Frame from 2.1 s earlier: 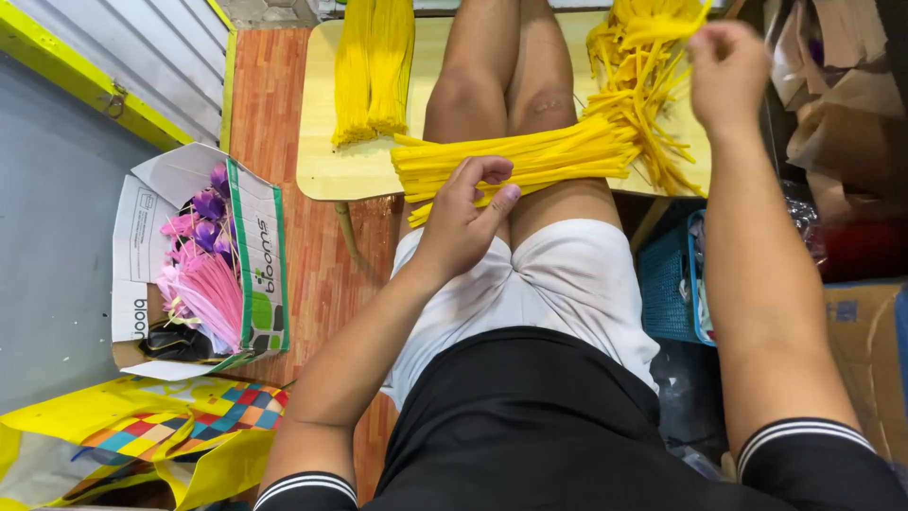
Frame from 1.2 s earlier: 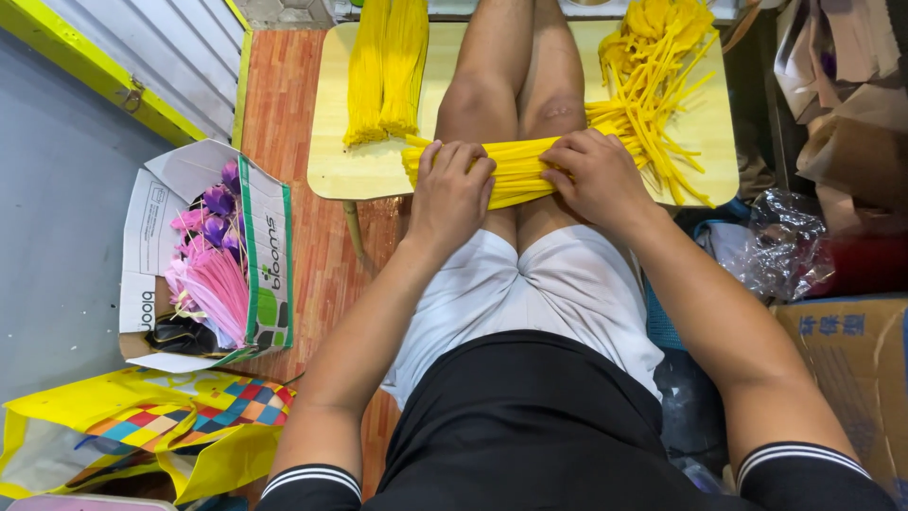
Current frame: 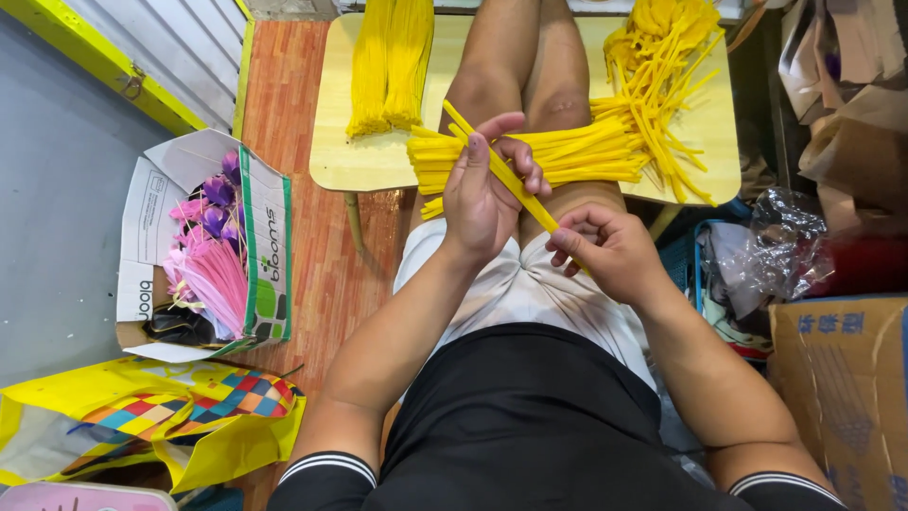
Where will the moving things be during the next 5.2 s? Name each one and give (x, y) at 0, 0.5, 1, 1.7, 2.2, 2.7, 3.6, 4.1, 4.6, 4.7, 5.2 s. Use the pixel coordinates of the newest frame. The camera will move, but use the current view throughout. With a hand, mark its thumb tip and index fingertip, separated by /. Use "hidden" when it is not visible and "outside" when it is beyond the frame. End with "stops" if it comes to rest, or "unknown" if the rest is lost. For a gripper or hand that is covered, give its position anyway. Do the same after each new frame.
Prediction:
small bunch of yellow pipe cleaners: (522, 192) (519, 205) (528, 254) (543, 209) (512, 193) (522, 192) (543, 217) (567, 197) (561, 200) (561, 199) (559, 209)
left hand: (475, 135)/(517, 114) (453, 123)/(496, 130) (454, 126)/(466, 142) (536, 171)/(563, 182) (502, 141)/(503, 152) (520, 148)/(523, 159) (540, 166)/(545, 174) (565, 193)/(593, 200) (558, 179)/(562, 188) (557, 178)/(560, 190) (564, 188)/(569, 200)
right hand: (554, 235)/(555, 231) (554, 251)/(553, 242) (554, 296)/(529, 279) (536, 221)/(543, 256) (555, 241)/(537, 228) (527, 253)/(518, 238) (551, 229)/(532, 232) (555, 223)/(558, 240) (582, 211)/(573, 185) (583, 211)/(564, 207) (561, 229)/(555, 230)

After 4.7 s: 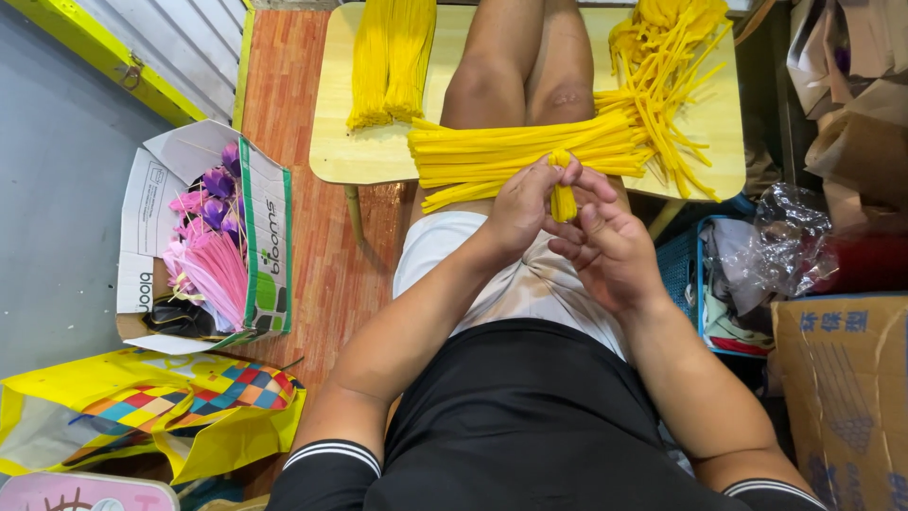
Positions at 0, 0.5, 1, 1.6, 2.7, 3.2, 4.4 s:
small bunch of yellow pipe cleaners: (563, 192) (561, 201) (547, 213) (529, 255) (478, 152) (498, 158) (540, 167)
single yellow pipe cleaner: hidden hidden hidden hidden hidden (810, 177) (574, 178)
left hand: (560, 170)/(563, 182) (567, 180)/(572, 192) (552, 196)/(561, 210) (512, 251)/(510, 259) (471, 152)/(495, 166) (493, 152)/(513, 152) (537, 169)/(562, 151)
right hand: (586, 204)/(566, 199) (562, 222)/(557, 223) (539, 240)/(542, 222) (529, 263)/(527, 251) (588, 168)/(578, 157) (722, 206)/(716, 204) (575, 183)/(570, 185)

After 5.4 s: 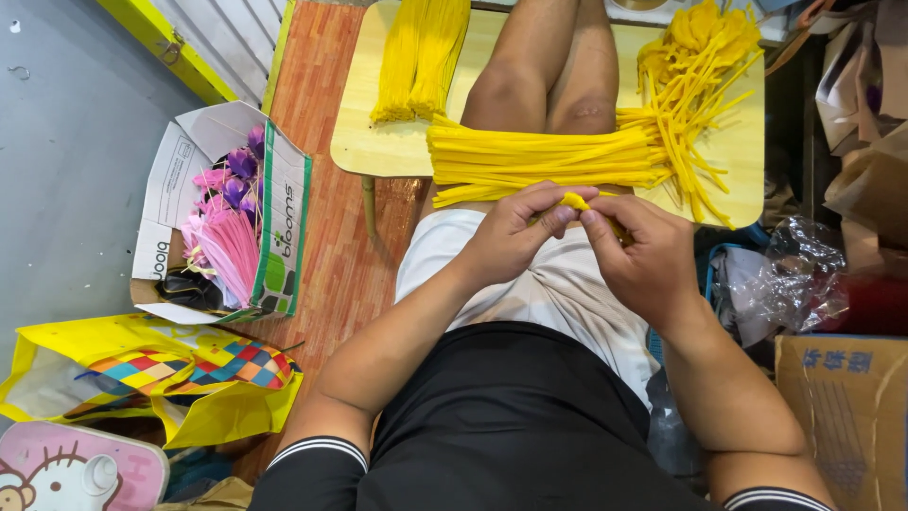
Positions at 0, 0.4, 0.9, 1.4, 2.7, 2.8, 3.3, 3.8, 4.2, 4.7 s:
small bunch of yellow pipe cleaners: (562, 207) (556, 199) (532, 213) (483, 167) (548, 216) (552, 214) (545, 213) (538, 212) (533, 211) hidden
single yellow pipe cleaner: (599, 216) (593, 218) (574, 214) (568, 194) (629, 163) (628, 159) (651, 192) (656, 179) (557, 200) (586, 206)
left hand: (575, 203)/(598, 184) (560, 195)/(588, 180) (561, 205)/(574, 193) (497, 159)/(509, 166) (573, 200)/(581, 206) (574, 199)/(580, 208) (596, 230)/(585, 248) (582, 219)/(584, 232) (553, 204)/(558, 212) (552, 197)/(549, 195)
right hand: (587, 205)/(580, 208) (594, 211)/(594, 216) (576, 211)/(580, 211) (690, 212)/(695, 210) (725, 112)/(702, 107) (728, 101)/(710, 99) (783, 108)/(763, 107) (798, 104)/(768, 106) (573, 191)/(562, 195) (583, 186)/(567, 209)

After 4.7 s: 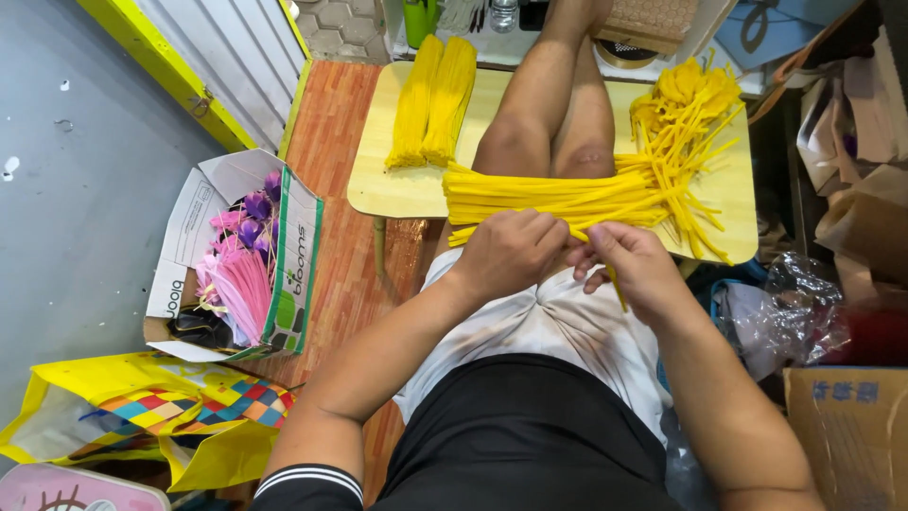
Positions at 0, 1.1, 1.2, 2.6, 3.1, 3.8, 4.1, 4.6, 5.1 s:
single yellow pipe cleaner: (593, 244) (586, 286) (587, 285) (586, 245) (782, 79) hidden hidden hidden hidden
small bunch of yellow pipe cleaners: hidden hidden hidden hidden hidden hidden hidden (546, 244) (536, 274)
left hand: (562, 236)/(559, 234) (567, 287)/(563, 286) (565, 286)/(566, 284) (572, 274)/(572, 291) (542, 210)/(542, 189) (525, 228)/(525, 221) (534, 254)/(532, 249) (556, 248)/(562, 232) (475, 186)/(503, 202)
right hand: (589, 226)/(575, 247) (651, 264)/(655, 253) (593, 279)/(597, 272) (578, 269)/(581, 275) (738, 144)/(735, 143) (594, 226)/(594, 218) (571, 239)/(570, 225) (597, 280)/(592, 271) (565, 305)/(561, 281)

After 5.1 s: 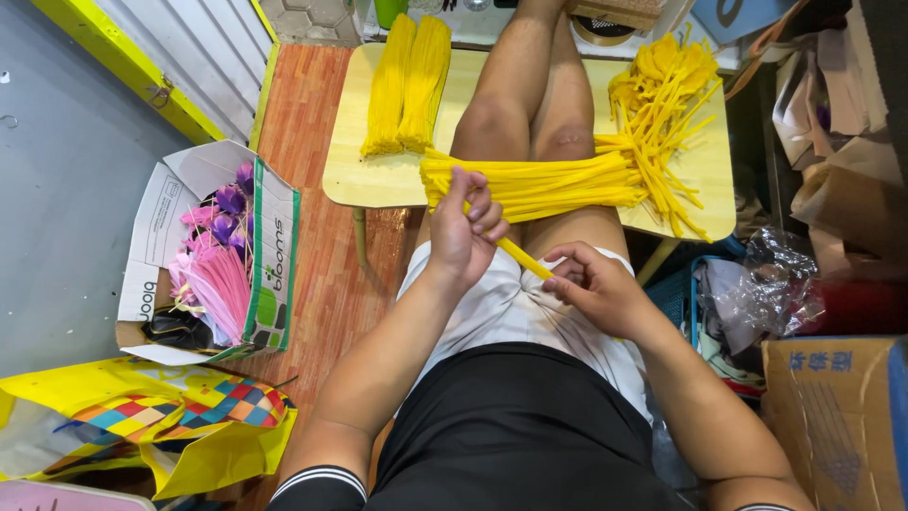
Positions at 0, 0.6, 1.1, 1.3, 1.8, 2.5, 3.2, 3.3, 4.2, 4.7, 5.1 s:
small bunch of yellow pipe cleaners: (519, 255) (520, 277) (530, 232) (528, 233) (515, 225) (515, 218) (519, 220) (520, 221) (535, 232) (554, 223) (540, 225)
left hand: (453, 167)/(483, 183) (456, 171)/(468, 183) (519, 196)/(550, 200) (520, 198)/(538, 205) (503, 179)/(505, 190) (503, 170)/(505, 182) (512, 166)/(510, 180) (513, 166)/(509, 181) (542, 195)/(546, 208) (550, 215)/(579, 227) (545, 207)/(552, 221)
right hand: (549, 286)/(545, 262) (548, 313)/(532, 304) (533, 256)/(528, 261) (536, 254)/(535, 276) (528, 272)/(520, 251) (533, 268)/(520, 253) (525, 274)/(523, 266) (522, 273)/(520, 268) (531, 264)/(529, 271) (546, 242)/(541, 249) (539, 242)/(533, 252)

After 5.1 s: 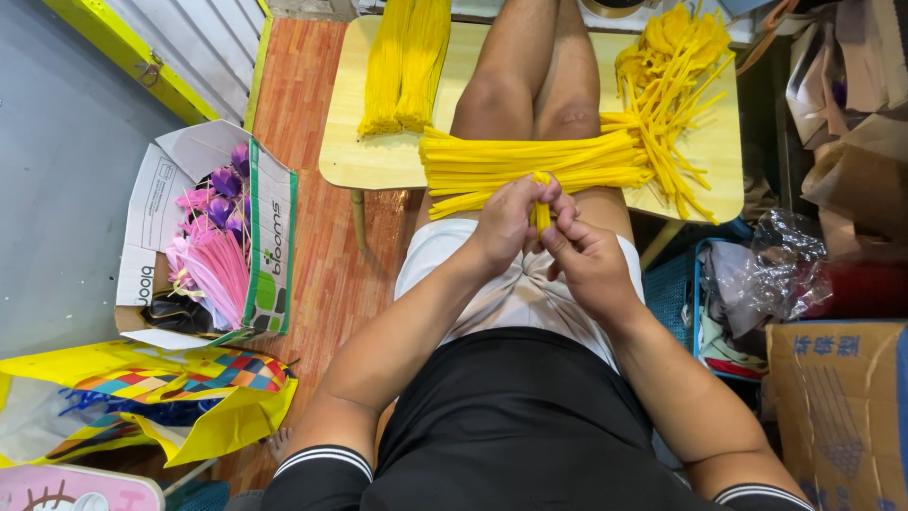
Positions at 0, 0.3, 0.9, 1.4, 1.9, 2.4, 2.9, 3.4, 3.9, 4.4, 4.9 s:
small bunch of yellow pipe cleaners: (542, 206) (543, 214) (544, 218) (543, 214) (541, 216) (533, 224) (535, 222) (516, 134) (514, 142) (512, 137) (549, 156)
single yellow pipe cleaner: hidden hidden hidden hidden hidden hidden hidden hidden hidden (735, 169) (587, 190)
left hand: (548, 186)/(554, 202) (556, 191)/(558, 212) (561, 200)/(562, 216) (546, 191)/(550, 199) (542, 198)/(547, 208) (542, 216)/(544, 222) (518, 228)/(518, 231) (509, 138)/(523, 144) (507, 143)/(521, 150) (509, 143)/(530, 147) (538, 162)/(569, 165)
right hand: (541, 223)/(534, 234) (552, 222)/(542, 214) (543, 237)/(534, 237) (546, 239)/(532, 242) (542, 235)/(532, 246) (530, 247)/(533, 263) (546, 223)/(545, 205) (590, 151)/(588, 162) (619, 137)/(620, 145) (789, 113)/(781, 110) (597, 190)/(593, 195)

